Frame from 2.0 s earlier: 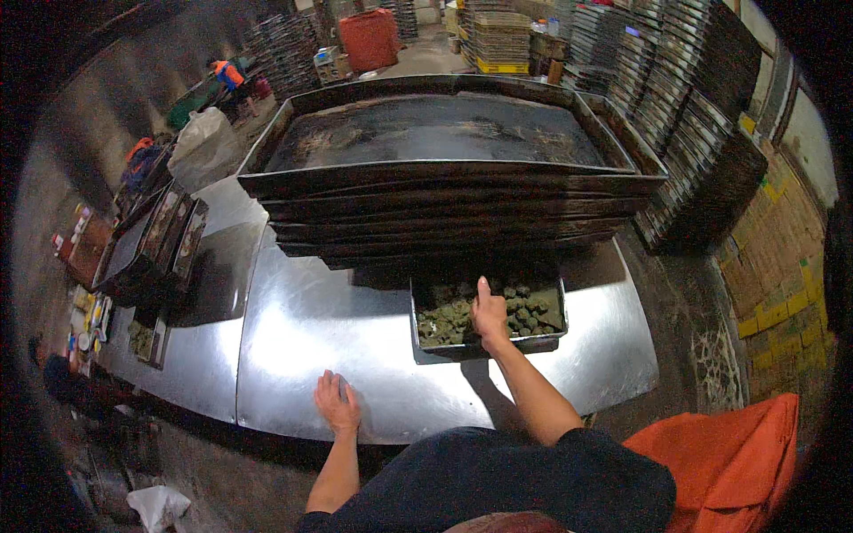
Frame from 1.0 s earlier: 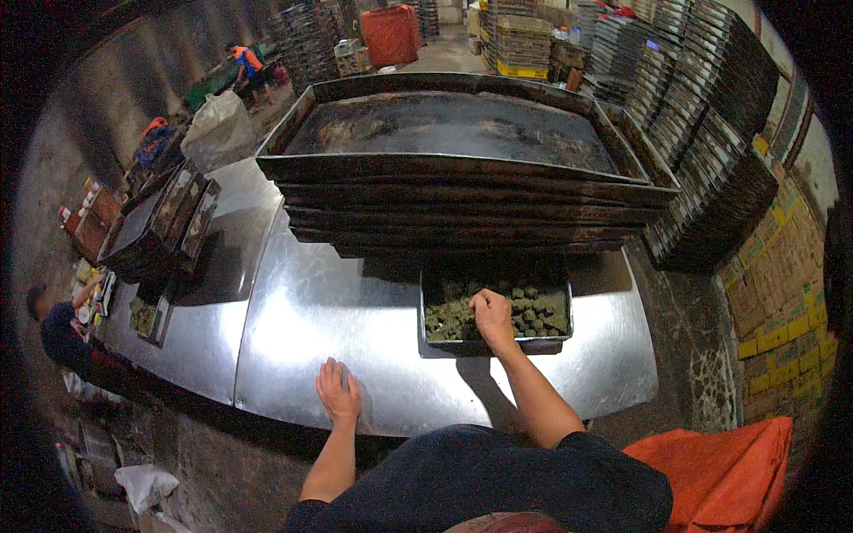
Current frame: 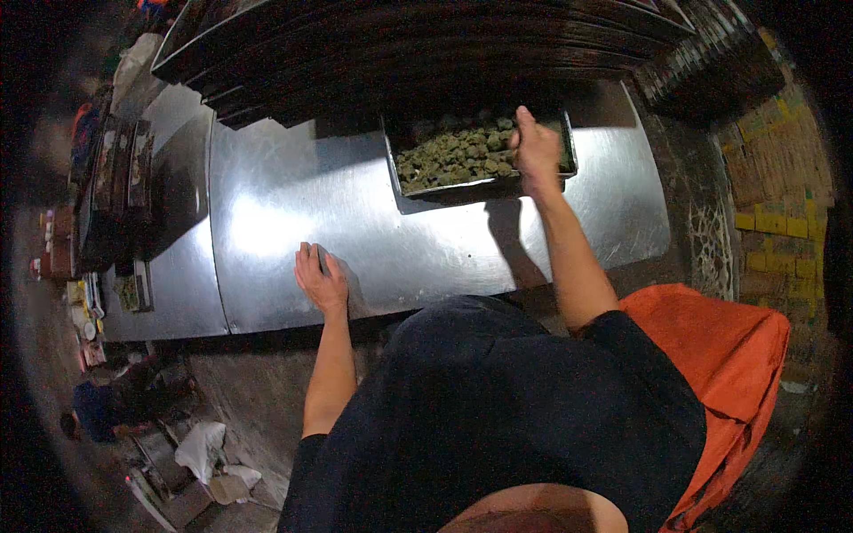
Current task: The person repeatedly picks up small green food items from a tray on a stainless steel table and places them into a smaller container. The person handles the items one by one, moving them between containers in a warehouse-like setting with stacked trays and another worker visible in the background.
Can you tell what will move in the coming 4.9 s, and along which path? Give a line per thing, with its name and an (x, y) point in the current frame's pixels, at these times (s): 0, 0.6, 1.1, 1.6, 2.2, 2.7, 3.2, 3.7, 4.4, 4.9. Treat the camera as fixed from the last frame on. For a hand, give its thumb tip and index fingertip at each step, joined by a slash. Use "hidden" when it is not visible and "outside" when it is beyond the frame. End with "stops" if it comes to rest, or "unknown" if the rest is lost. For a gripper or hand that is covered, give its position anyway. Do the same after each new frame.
green paste lump: hidden hidden hidden (403, 133) (444, 108) (436, 127) (456, 124) (435, 127) (451, 133) (437, 140)
right hand: (519, 110)/(515, 144) (418, 133)/(427, 123) (418, 140)/(420, 124) (399, 152)/(409, 121) (434, 106)/(441, 112) (426, 113)/(427, 120) (445, 98)/(448, 122) (438, 121)/(433, 116) (444, 105)/(446, 132) (440, 132)/(431, 126)

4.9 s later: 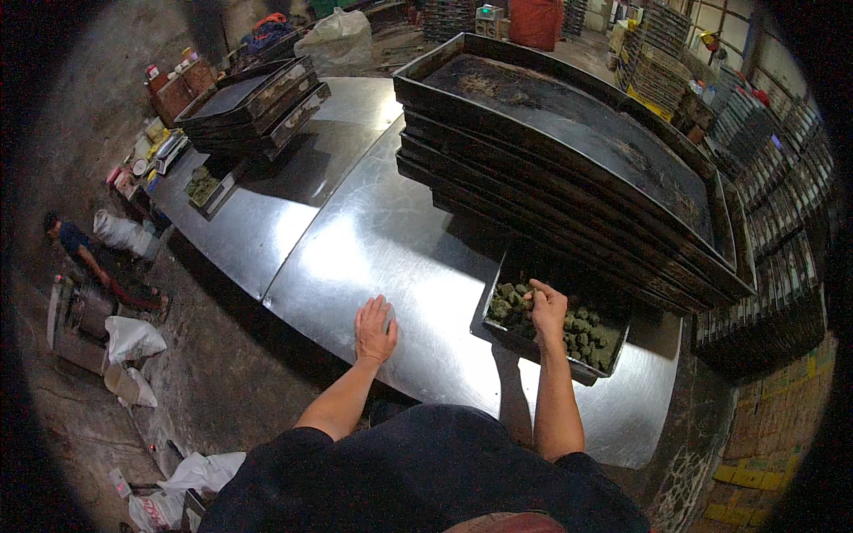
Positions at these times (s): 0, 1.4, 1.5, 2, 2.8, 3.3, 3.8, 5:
green paste lump: (529, 296) (578, 318) (578, 313) hidden hidden hidden hidden hidden
green paste lump: hidden hidden hidden hidden (518, 288) (546, 290) (550, 292) (541, 299)
right hand: (536, 291)/(532, 282) (595, 293)/(578, 313) (593, 293)/(578, 305) (611, 325)/(602, 337) (520, 297)/(518, 283) (550, 271)/(548, 276) (568, 269)/(552, 282) (547, 287)/(538, 285)

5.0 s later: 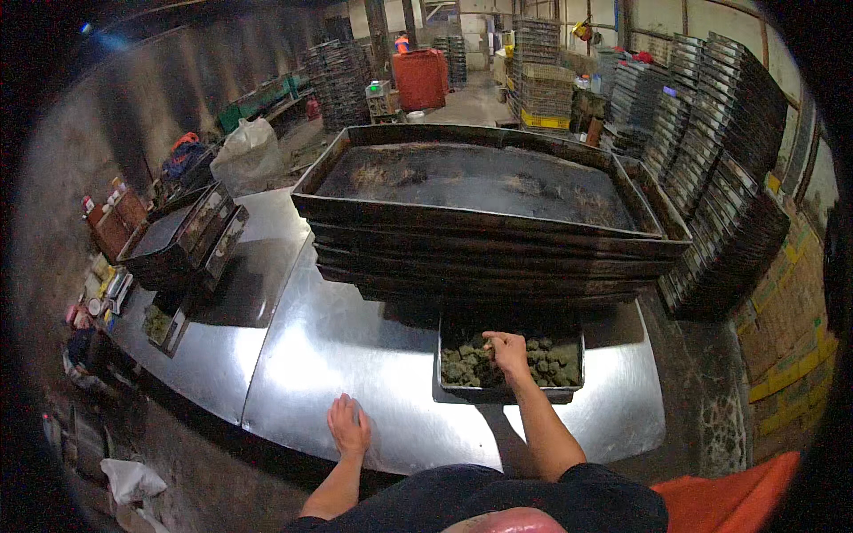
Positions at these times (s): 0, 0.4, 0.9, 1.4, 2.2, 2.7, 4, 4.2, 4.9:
green paste lump: (490, 348) (485, 345) (500, 352) (532, 348) hidden hidden hidden hidden hidden
green paste lump: hidden hidden hidden hidden hidden (451, 352) (490, 336) (488, 341) (476, 335)
right hand: (492, 336)/(484, 337) (487, 338)/(485, 334) (502, 328)/(502, 354) (541, 325)/(524, 338) (451, 357)/(455, 339) (455, 361)/(451, 347) (489, 310)/(486, 326) (492, 307)/(489, 326) (478, 328)/(475, 326)

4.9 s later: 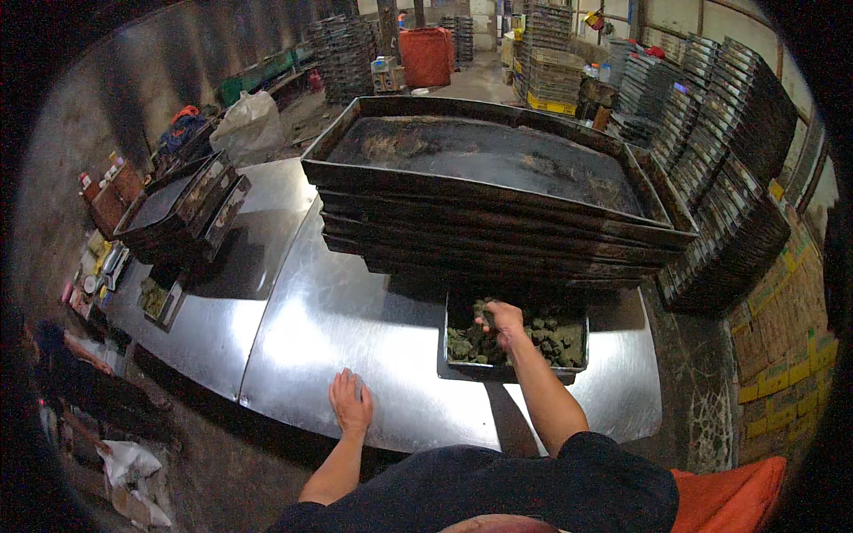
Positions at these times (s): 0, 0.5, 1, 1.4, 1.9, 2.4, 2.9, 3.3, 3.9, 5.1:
green paste lump: (482, 312) (495, 317) (500, 316) (494, 316) (493, 310) (497, 318) (497, 308) (506, 324) (489, 318) (493, 316)
right hand: (485, 304)/(482, 302) (492, 289)/(490, 307) (499, 296)/(489, 298) (496, 291)/(489, 302) (500, 286)/(489, 294) (497, 295)/(495, 307) (507, 288)/(494, 296) (508, 290)/(503, 311) (494, 306)/(485, 299) (502, 288)/(493, 298)

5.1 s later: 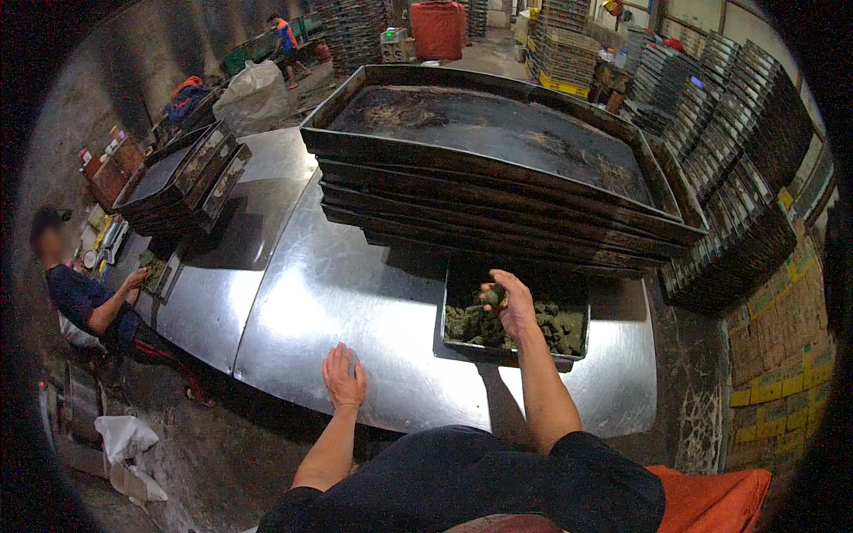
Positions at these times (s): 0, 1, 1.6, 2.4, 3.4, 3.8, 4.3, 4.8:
right hand: (504, 267)/(494, 277) (504, 275)/(494, 276) (490, 283)/(488, 278) (509, 270)/(502, 290) (510, 275)/(506, 298) (501, 283)/(490, 280) (494, 289)/(491, 287) (496, 292)/(496, 283)

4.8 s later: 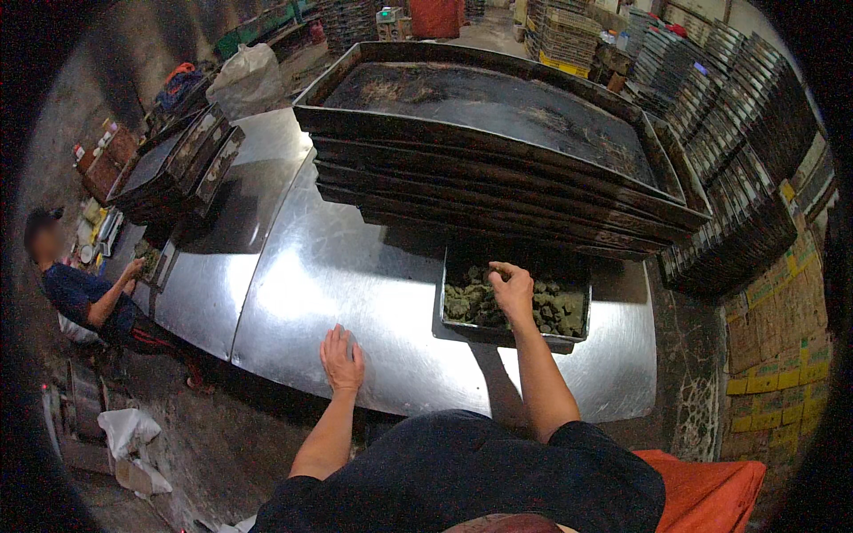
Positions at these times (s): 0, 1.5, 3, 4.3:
green paste lump: (497, 278) (518, 277) hidden hidden
green paste lump: hidden hidden (457, 283) (498, 282)
right hand: (497, 271)/(496, 263) (525, 255)/(513, 267) (459, 290)/(459, 280) (515, 245)/(508, 279)

